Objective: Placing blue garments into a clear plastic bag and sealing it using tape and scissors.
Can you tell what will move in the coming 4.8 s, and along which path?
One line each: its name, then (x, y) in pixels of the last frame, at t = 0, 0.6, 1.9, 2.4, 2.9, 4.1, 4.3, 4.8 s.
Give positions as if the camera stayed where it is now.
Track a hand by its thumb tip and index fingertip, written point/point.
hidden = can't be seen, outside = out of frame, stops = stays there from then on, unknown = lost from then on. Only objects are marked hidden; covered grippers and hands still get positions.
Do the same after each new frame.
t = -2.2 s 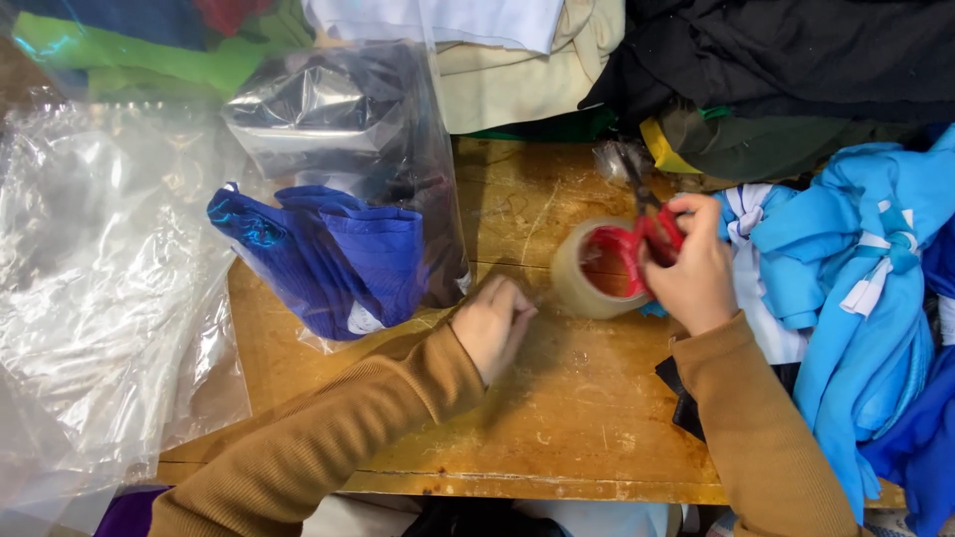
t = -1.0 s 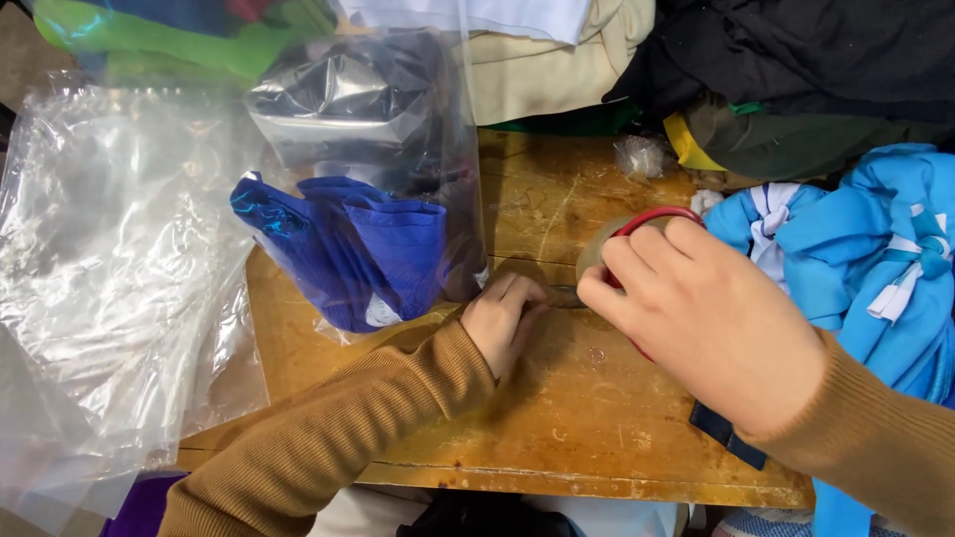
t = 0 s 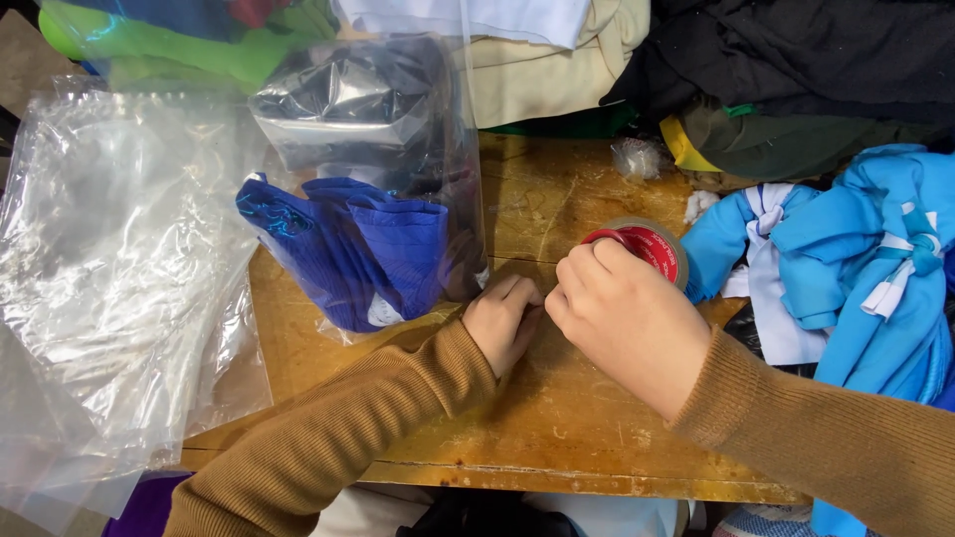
red-handled scissors: hidden hidden hidden (630, 275) (647, 293) (631, 368) stops
left hand: (532, 314)/(530, 311) (533, 313)/(531, 310) (541, 303)/(536, 303) (539, 303)/(536, 307) (536, 306)/(534, 305) (558, 314)/(542, 291) (564, 325)/(548, 298) (571, 339)/(563, 309)
right hand: (582, 305)/(588, 302) (585, 296)/(587, 300) (590, 295)/(591, 291) (628, 289)/(625, 295) (655, 317)/(651, 268) (578, 340)/(573, 300) (571, 333)/(566, 323) (701, 256)/(698, 235)

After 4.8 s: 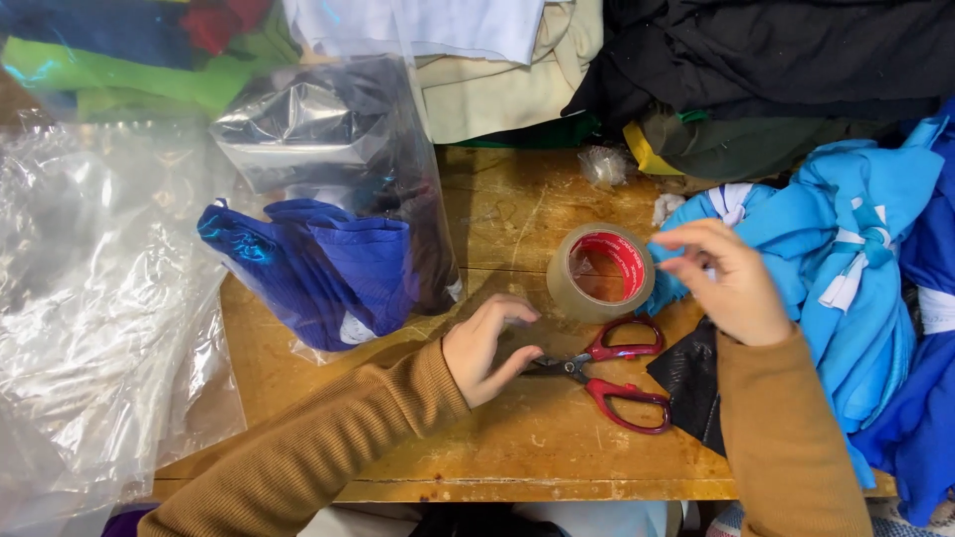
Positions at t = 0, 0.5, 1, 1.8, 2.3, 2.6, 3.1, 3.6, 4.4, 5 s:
roll of clear tape with red core: (600, 273) (600, 273) (600, 270) (599, 278) (599, 280) (600, 288) (612, 287) (621, 287) (602, 266) (600, 263)
left hand: (539, 347)/(529, 317) (531, 340)/(533, 318) (530, 341)/(536, 319) (531, 341)/(538, 321) (531, 342)/(538, 321) (539, 348)/(540, 324) (584, 340)/(587, 319) (555, 352)/(585, 314) (549, 312)/(539, 298) (551, 308)/(547, 303)
right hand: (662, 258)/(658, 238) (621, 281)/(615, 286) (624, 301)/(618, 300) (622, 290)/(611, 290) (625, 318)/(620, 318) (626, 326)/(624, 326) (626, 327)/(625, 328) (638, 347)/(616, 321) (599, 307)/(602, 267) (616, 301)/(615, 259)

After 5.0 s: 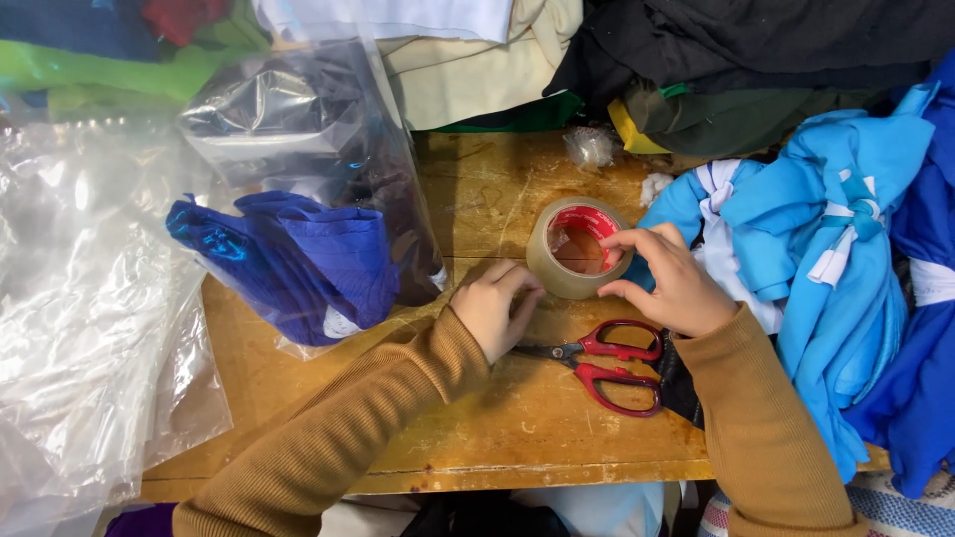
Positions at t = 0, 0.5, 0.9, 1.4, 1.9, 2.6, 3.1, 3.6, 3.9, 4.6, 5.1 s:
red-handled scissors: (594, 359) (594, 359) (594, 359) (600, 349) (590, 291) (538, 273) (538, 275) (553, 276) (572, 267) (586, 263) (598, 361)
roll of clear tape with red core: (579, 248) (595, 234) (548, 242) stops
left hand: (538, 296)/(534, 291) (513, 282)/(508, 283) (504, 282)/(506, 273) (498, 284)/(502, 283) (497, 289)/(500, 286) (505, 295)/(504, 289) (505, 298)/(506, 289) (506, 295)/(504, 287) (504, 288)/(503, 283) (485, 267)/(486, 244) (509, 275)/(498, 246)
right hand: (605, 286)/(602, 244) (634, 261)/(629, 230) (634, 285)/(640, 236) (637, 366)/(626, 340) (612, 295)/(600, 272) (555, 258)/(548, 250) (557, 254)/(554, 252) (579, 263)/(556, 249) (602, 288)/(571, 233) (603, 299)/(588, 229) (614, 386)/(608, 338)

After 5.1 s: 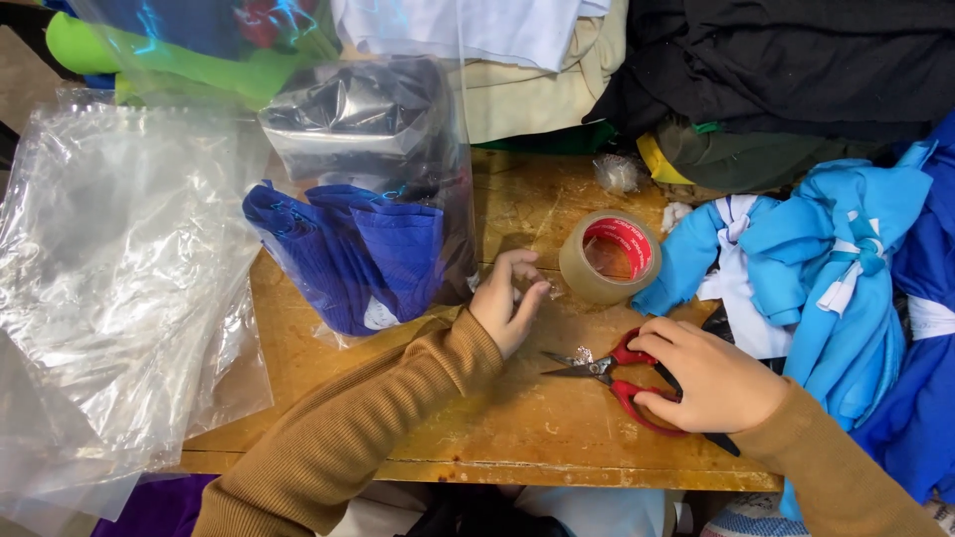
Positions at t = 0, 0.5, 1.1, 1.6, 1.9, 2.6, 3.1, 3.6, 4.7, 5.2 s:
roll of clear tape with red core: (610, 257) (610, 257) (610, 257) (610, 254) (604, 253) (590, 244) (586, 246) (586, 252) (592, 247) (597, 244)
left hand: (543, 281)/(533, 255) (553, 298)/(545, 266) (578, 319)/(554, 273) (593, 308)/(579, 295) (560, 279)/(559, 275) (544, 264)/(539, 262) (533, 257)/(531, 258) (531, 253)/(528, 257) (540, 261)/(535, 263) (549, 271)/(546, 272)
right hand: (636, 394)/(630, 349) (570, 307)/(567, 295) (674, 232)/(673, 228) (642, 253)/(638, 253) (638, 250)/(633, 252) (649, 249)/(639, 249) (619, 248)/(621, 239) (614, 270)/(612, 270) (639, 259)/(623, 233) (584, 295)/(660, 188)

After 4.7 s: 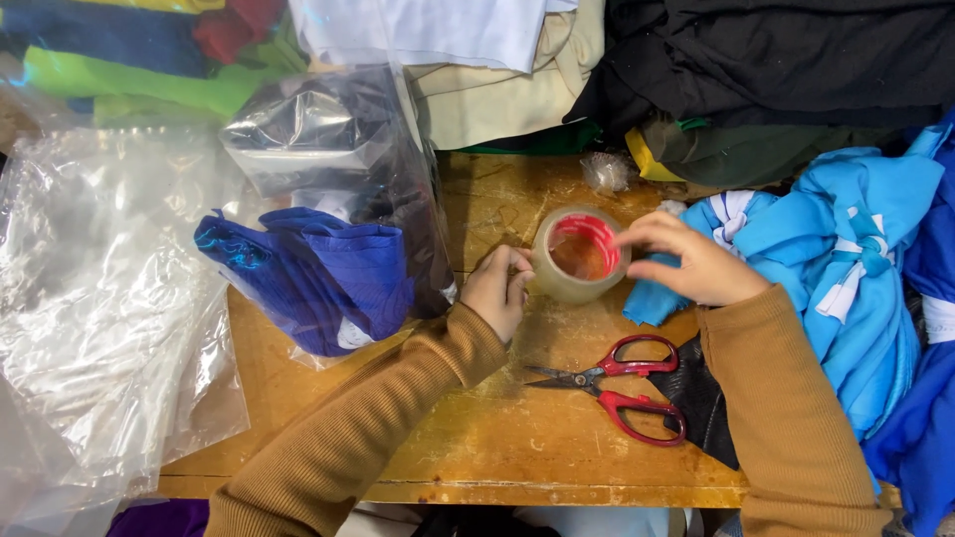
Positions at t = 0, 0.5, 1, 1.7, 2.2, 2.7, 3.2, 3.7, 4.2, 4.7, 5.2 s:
red-handled scissors: (610, 383) (610, 383) (610, 383) (610, 383) (610, 383) (610, 383) (610, 383) (618, 374) (612, 323) (574, 276) (543, 273)
roll of clear tape with red core: (579, 254) (583, 251) (598, 253) (542, 241) (551, 243) (581, 231) (566, 232) stops
left hand: (526, 268)/(521, 271) (535, 279)/(532, 281) (524, 280)/(521, 286) (516, 291)/(512, 292) (518, 297)/(515, 300) (496, 287)/(496, 294) (500, 289)/(494, 288) (501, 290)/(497, 294) (499, 290)/(497, 295) stops
right hand: (629, 265)/(612, 237) (572, 303)/(648, 189) (603, 311)/(640, 195) (567, 308)/(627, 207) (548, 287)/(616, 180) (575, 278)/(633, 184) (626, 385)/(636, 333) (646, 397)/(626, 360) (653, 367)/(609, 301) (611, 252)/(575, 240) (565, 246)/(538, 244)

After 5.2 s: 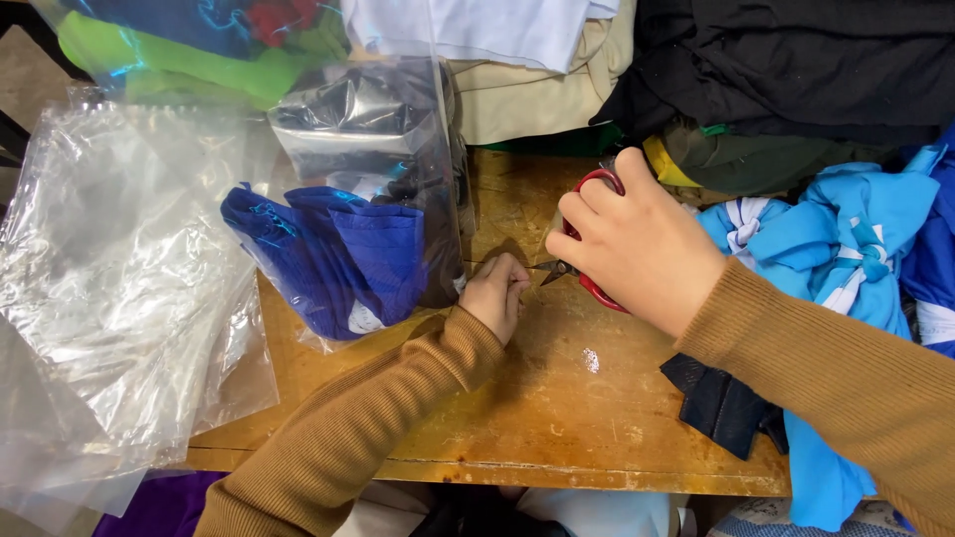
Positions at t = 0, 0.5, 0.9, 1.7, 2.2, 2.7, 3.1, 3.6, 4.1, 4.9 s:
red-handled scissors: (582, 260) (562, 261) (558, 263) (547, 273) (584, 270) (621, 322) (633, 337) stops
left hand: (516, 281)/(519, 285) (523, 285)/(523, 284) (529, 285)/(525, 283) (530, 286)/(525, 285) (521, 274)/(517, 275) (516, 274)/(516, 275) (532, 278)/(530, 279) (555, 293)/(548, 282) (568, 275)/(554, 247) (571, 272)/(559, 268)
right hand: (601, 237)/(575, 233) (574, 248)/(559, 243) (569, 253)/(556, 245) (569, 247)/(564, 253) (612, 284)/(571, 242) (627, 348)/(616, 283) (646, 351)/(631, 307) (573, 288)/(572, 284) (639, 201)/(642, 200) (691, 188)/(686, 194)

